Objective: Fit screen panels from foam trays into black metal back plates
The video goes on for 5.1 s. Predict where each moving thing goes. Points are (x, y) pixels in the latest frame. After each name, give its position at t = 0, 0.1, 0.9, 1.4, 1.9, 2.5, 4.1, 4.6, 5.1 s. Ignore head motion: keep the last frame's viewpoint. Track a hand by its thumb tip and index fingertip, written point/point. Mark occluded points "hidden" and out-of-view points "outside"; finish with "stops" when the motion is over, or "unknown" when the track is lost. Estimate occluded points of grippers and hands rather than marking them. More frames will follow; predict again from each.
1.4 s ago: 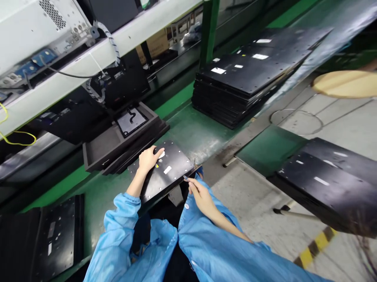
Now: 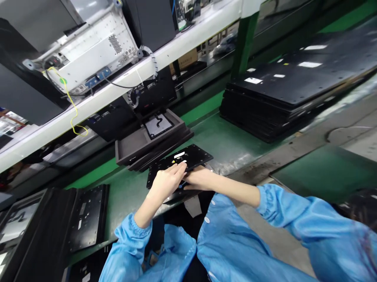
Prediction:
black metal back plate with yellow sticker: (178, 161) (177, 162) (182, 173) (184, 176) stops
black metal back plate with gray patch: (87, 217) (87, 217) (87, 217) (87, 217) (87, 217) (87, 217) (90, 221) (98, 221) (127, 231)
screen panel with flex cable: hidden hidden hidden hidden (145, 129) (139, 132) (133, 144) stops
thin metal pry tool: hidden hidden hidden hidden (133, 113) hidden hidden (157, 228) (140, 215)
left hand: (184, 173)/(186, 165) (183, 172)/(184, 164) (192, 190)/(194, 184) (193, 197)/(189, 180) (192, 198)/(187, 182) (191, 198)/(185, 182) (112, 205)/(95, 203) (109, 224)/(97, 219) (133, 252)/(122, 231)

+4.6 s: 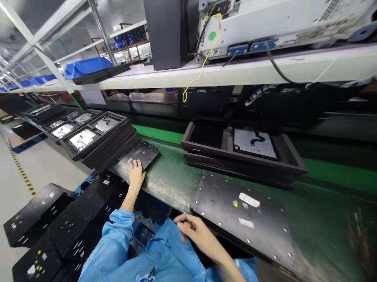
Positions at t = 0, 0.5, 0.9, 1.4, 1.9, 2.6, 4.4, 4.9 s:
black metal back plate with gray patch: (137, 161) (151, 189) (166, 192) (245, 229) (238, 211) (232, 208) (247, 201) (250, 216)
thin metal pry tool: (186, 223) (171, 193) (193, 209) (232, 240) outside (282, 272) hidden hidden
left hand: (143, 171)/(139, 160) (147, 205)/(152, 188) (161, 214)/(166, 201) (232, 244)/(249, 236) (242, 231)/(244, 212) (284, 209)/(277, 193) (248, 214)/(262, 217) (245, 228)/(261, 228)
right hand: (177, 223)/(174, 224) (158, 191)/(161, 192) (174, 208)/(175, 197) unknown

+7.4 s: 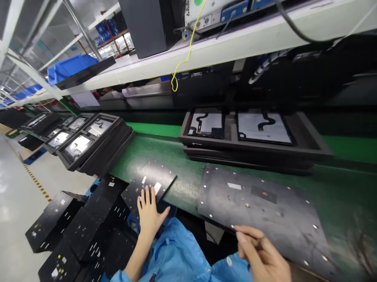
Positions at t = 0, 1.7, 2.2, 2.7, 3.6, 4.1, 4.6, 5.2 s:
black metal back plate with white labels: (148, 188) (264, 245) (269, 219) (277, 224) (297, 229) (302, 232) (318, 238) (281, 221)
left hand: (163, 204)/(152, 187) (223, 246)/(254, 248) (246, 246)/(259, 218) (282, 201)/(279, 180) (277, 253)/(314, 226) (254, 226)/(292, 236) (263, 226)/(293, 227) (253, 222)/(287, 230)
right hand: (237, 233)/(234, 229) (242, 265)/(244, 242) unknown

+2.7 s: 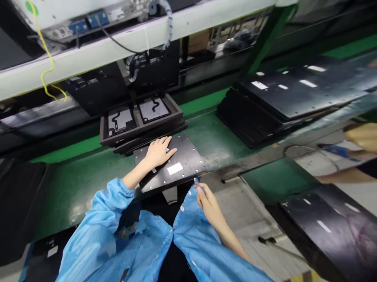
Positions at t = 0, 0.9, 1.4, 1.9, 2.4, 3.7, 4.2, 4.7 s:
black metal back plate with white labels: (170, 163) (174, 159) (169, 158) (162, 155) (159, 159) (183, 156) (183, 155) (167, 157)
thin metal pry tool: (197, 184) hidden hidden hidden hidden (232, 206) (213, 175) (207, 171)
left hand: (175, 149)/(171, 138) (184, 178)/(187, 152) (164, 172)/(178, 164) (164, 169)/(174, 159) (159, 171)/(172, 162) (174, 179)/(189, 171) (171, 179)/(184, 170) (167, 175)/(176, 167)
right hand: (198, 187)/(193, 189) (204, 181)/(201, 180) (199, 178)/(200, 180) unknown

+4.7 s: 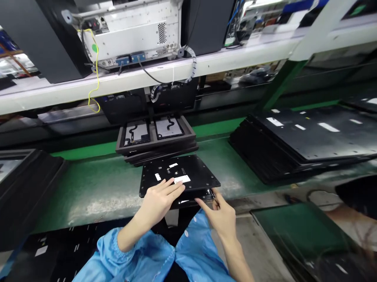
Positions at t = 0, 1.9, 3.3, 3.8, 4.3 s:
black metal back plate with gray patch: (107, 13) (107, 13) (178, 180) (233, 180) (261, 170)
black metal back plate with white labels: (177, 175) (118, 219) (106, 189) stops
thin metal pry tool: (214, 198) (160, 210) hidden hidden hidden
left hand: (173, 193)/(184, 187) (106, 236)/(113, 232) (149, 185)/(146, 176) (193, 168)/(194, 158) (215, 159)/(208, 153)
right hand: (197, 198)/(209, 187) (155, 212)/(155, 201) (209, 181)/(203, 189) unknown

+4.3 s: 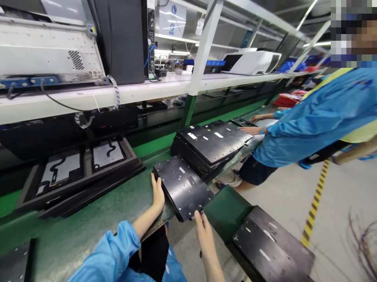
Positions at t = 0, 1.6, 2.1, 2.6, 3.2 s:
black metal back plate with gray patch: (183, 186) (159, 168) stops
black metal back plate with white labels: (15, 265) (15, 265) outside outside (111, 234)
stack of black foam trays: (82, 176) (82, 176) (87, 177) (91, 177) (93, 173)
left hand: (158, 178)/(153, 173) (86, 239)/(89, 224) outside outside/(42, 268) (95, 214)/(97, 206)
right hand: (196, 213)/(196, 208) (132, 199)/(140, 186) unknown

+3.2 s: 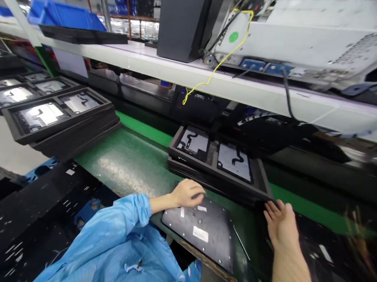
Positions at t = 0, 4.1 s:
left hand: (200, 198)/(204, 194) (175, 160)/(173, 153)
right hand: (285, 204)/(275, 199) (286, 170)/(259, 164)

